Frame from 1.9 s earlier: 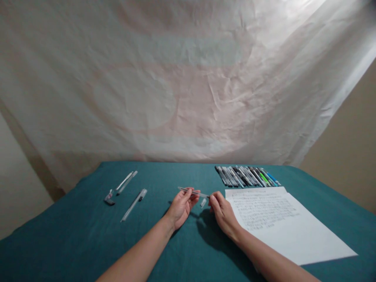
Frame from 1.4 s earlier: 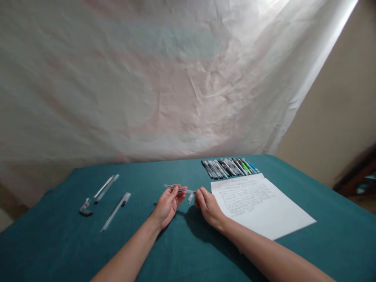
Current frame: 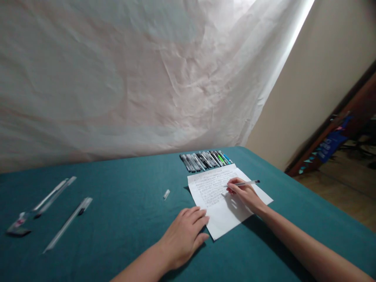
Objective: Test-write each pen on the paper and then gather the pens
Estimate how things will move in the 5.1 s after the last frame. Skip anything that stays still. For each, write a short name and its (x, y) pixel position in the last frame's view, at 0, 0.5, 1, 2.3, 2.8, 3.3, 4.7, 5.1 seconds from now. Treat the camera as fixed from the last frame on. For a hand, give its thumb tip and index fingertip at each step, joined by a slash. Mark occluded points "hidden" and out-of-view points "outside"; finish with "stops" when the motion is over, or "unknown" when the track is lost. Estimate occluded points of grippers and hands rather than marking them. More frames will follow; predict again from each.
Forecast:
clear pen with black end: (241, 184) (245, 189) (245, 190) (245, 191) (245, 190) (245, 190) (231, 185) (188, 190)
clear pen cap: (166, 194) (166, 194) (166, 194) (166, 194) (166, 194) (166, 194) (170, 191) (166, 186)
right hand: (231, 185)/(229, 187) (234, 191)/(236, 195) (234, 192)/(236, 196) (234, 192)/(236, 196) (234, 192)/(236, 195) (234, 192)/(237, 196) (217, 187)/(217, 188) (184, 186)/(181, 185)

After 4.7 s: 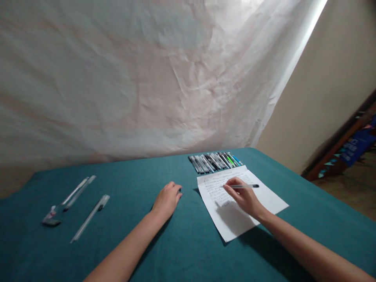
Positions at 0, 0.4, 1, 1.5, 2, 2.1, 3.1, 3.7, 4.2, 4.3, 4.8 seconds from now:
clear pen with black end: (241, 186) (202, 189) (193, 204) (192, 206) (193, 207) (193, 208) (186, 167) (191, 168) stops
clear pen with black end: (88, 219) (88, 219) (88, 219) (88, 219) (88, 219) (88, 219) (88, 219) (88, 219) (95, 216) (96, 215) (101, 212)
clear pen cap: (179, 190) (175, 186) (174, 186) (178, 190) (179, 191) (179, 192) (183, 162) (187, 161) stops
left hand: (181, 193)/(183, 189) (176, 187)/(179, 185) (171, 183)/(171, 182) (175, 186)/(175, 185) (175, 186)/(175, 187) (175, 186)/(175, 187) (154, 181)/(156, 182) (167, 187)/(166, 185) (119, 196)/(118, 190) (111, 202)/(111, 194) (99, 219)/(113, 201)
right hand: (227, 188)/(227, 189) (194, 186)/(191, 185) (188, 208)/(180, 202) (187, 208)/(176, 201) (187, 208)/(175, 200) (186, 208)/(175, 200) (191, 172)/(192, 173) (182, 178)/(183, 175) (175, 213)/(171, 214) stops

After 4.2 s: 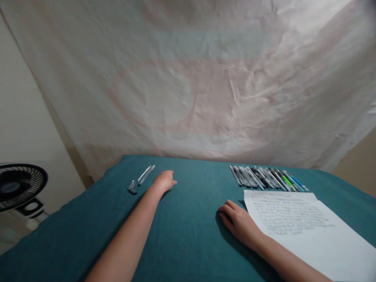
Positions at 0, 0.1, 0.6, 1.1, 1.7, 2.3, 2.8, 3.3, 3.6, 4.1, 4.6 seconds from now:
clear pen with black end: (157, 194) (157, 193) (161, 192) (201, 195) (219, 195) (214, 198) (213, 196) (216, 184) (230, 189) (214, 177) (201, 172)
thin black ink refill: hidden hidden hidden hidden hidden hidden hidden (221, 182) (238, 191) (238, 194) (222, 196)
left hand: (176, 183)/(175, 178) (170, 186)/(170, 179) (162, 196)/(170, 186) (204, 200)/(211, 192) (223, 197)/(228, 192) (216, 201)/(214, 196) (211, 200)/(213, 200) (218, 189)/(219, 191) (233, 198)/(233, 198) (218, 179)/(221, 180) (205, 174)/(207, 173)
right hand: (224, 214)/(219, 214) (224, 214)/(219, 214) (226, 215)/(221, 214) (227, 214)/(221, 212) (237, 201)/(234, 198) (231, 209)/(223, 205) (231, 210)/(223, 206) (231, 204)/(225, 200) (237, 197)/(231, 196) (237, 197)/(233, 198) (229, 205)/(224, 205)

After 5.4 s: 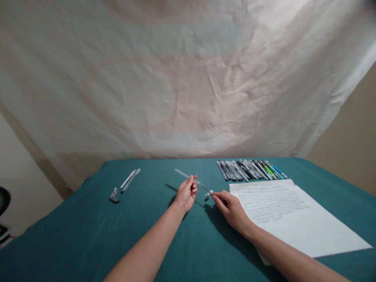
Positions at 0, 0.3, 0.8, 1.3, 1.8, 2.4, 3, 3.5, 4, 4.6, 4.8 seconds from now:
clear pen with black end: (188, 177) (190, 176) (198, 183) (192, 180) (193, 182) (194, 183) (198, 185) (199, 185) stops
thin black ink refill: (206, 189) (207, 188) (206, 186) (192, 180) (193, 182) (194, 183) hidden hidden hidden hidden hidden
black pen end plug: (207, 198) (207, 198) (207, 198) (207, 199) (207, 199) (210, 195) (215, 190) (215, 190) (216, 190) stops
left hand: (193, 177)/(196, 177) (196, 178)/(198, 178) (203, 181)/(207, 184) (196, 179)/(200, 179) (199, 181)/(202, 181) (201, 182)/(204, 183) (205, 185)/(209, 186) (207, 186)/(211, 187) (208, 187)/(212, 187) (209, 187)/(213, 188) (211, 188)/(215, 189)
right hand: (215, 198)/(212, 200) (216, 197)/(212, 200) (217, 192)/(214, 184) (211, 203)/(202, 199) (209, 206)/(205, 204) (215, 203)/(209, 205) (219, 192)/(216, 189) (218, 194)/(216, 190) (219, 193)/(217, 190) (220, 191)/(218, 194) (222, 189)/(220, 199)

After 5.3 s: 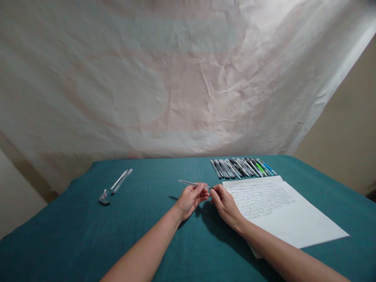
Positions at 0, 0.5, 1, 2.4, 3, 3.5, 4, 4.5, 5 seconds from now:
clear pen with black end: (194, 184) (195, 184) (197, 184) (197, 184) (196, 183) (197, 184) (201, 181) (227, 185) (277, 192)
black pen end plug: (210, 188) (211, 188) (213, 189) (212, 188) (211, 189) (212, 190) (205, 194) (247, 190) (295, 185)
left hand: (202, 185)/(206, 186) (203, 185)/(208, 186) (206, 186)/(209, 187) (205, 186)/(209, 187) (205, 186)/(209, 187) (205, 187)/(209, 188) (204, 183)/(207, 193) (224, 203)/(228, 214) (237, 236)/(242, 216)
right hand: (212, 192)/(212, 195) (215, 189)/(213, 197) (216, 188)/(214, 199) (215, 190)/(214, 198) (214, 190)/(213, 201) (215, 190)/(213, 202) (216, 186)/(212, 188) (223, 184)/(216, 177) (265, 193)/(262, 196)

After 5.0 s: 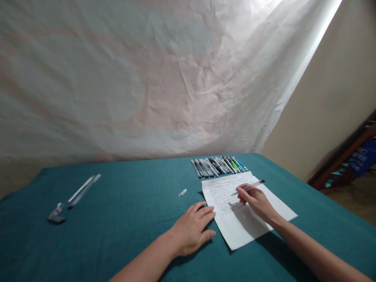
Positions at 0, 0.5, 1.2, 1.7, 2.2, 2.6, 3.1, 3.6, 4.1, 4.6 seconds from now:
clear pen with black end: (248, 188) (261, 194) (267, 197) (265, 198) (266, 197) (266, 198) (267, 195) (220, 190) (203, 208) (203, 207)
clear pen cap: (183, 193) (183, 193) (183, 193) (183, 193) (183, 193) (183, 193) (184, 190) (185, 187) (185, 187) (190, 189)
black pen end plug: (262, 181) (278, 191) (282, 191) (280, 192) (281, 192) (282, 192) (285, 195) (237, 192) (216, 224) (216, 222)
left hand: (214, 236)/(219, 215) (215, 234)/(219, 215) (216, 231)/(221, 216) (216, 231)/(220, 216) (216, 231)/(222, 216) (216, 231)/(221, 216) (195, 201)/(200, 195) (184, 190)/(189, 186) (183, 185)/(183, 183) (188, 188)/(188, 185)
right hand: (239, 190)/(237, 193) (249, 195)/(249, 198) (254, 198)/(256, 202) (254, 199)/(256, 203) (254, 198)/(257, 203) (255, 198)/(257, 202) (253, 195)/(254, 196) (214, 188)/(211, 193) (201, 213)/(193, 205) (201, 210)/(192, 202)

